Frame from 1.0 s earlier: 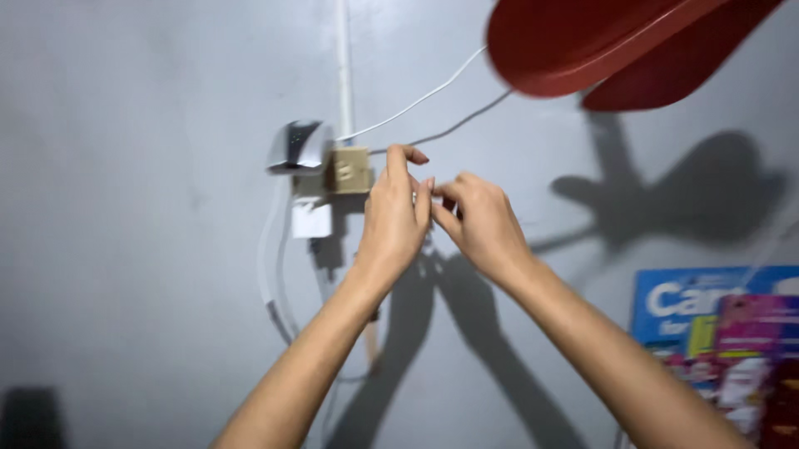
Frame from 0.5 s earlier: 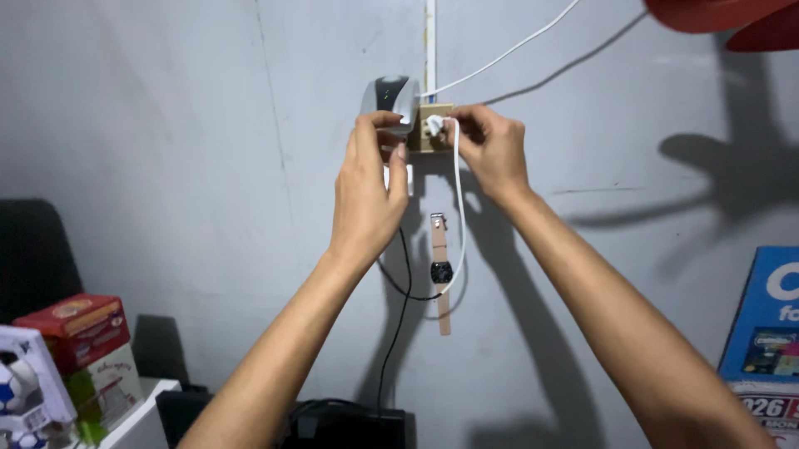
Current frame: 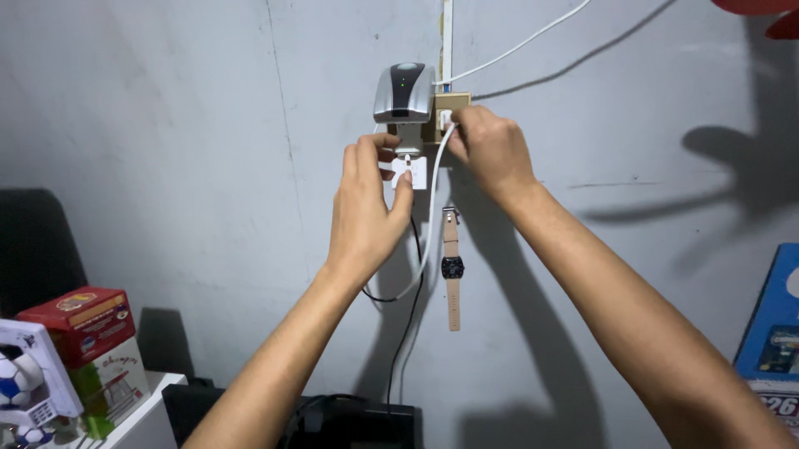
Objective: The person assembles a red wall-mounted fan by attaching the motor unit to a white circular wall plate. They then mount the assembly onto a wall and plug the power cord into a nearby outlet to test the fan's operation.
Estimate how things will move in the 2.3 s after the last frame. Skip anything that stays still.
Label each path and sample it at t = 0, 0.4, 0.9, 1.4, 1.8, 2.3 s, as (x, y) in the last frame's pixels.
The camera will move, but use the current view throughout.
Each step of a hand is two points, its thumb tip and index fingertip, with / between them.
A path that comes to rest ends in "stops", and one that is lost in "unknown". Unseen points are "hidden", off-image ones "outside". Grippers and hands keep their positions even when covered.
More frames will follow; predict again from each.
left hand: (403, 174)/(391, 141) (397, 187)/(385, 154) (443, 182)/(422, 144) (697, 304)/(647, 238) outside outside
right hand: (447, 127)/(459, 123) (439, 129)/(449, 126) (501, 160)/(526, 121) outside outside outside

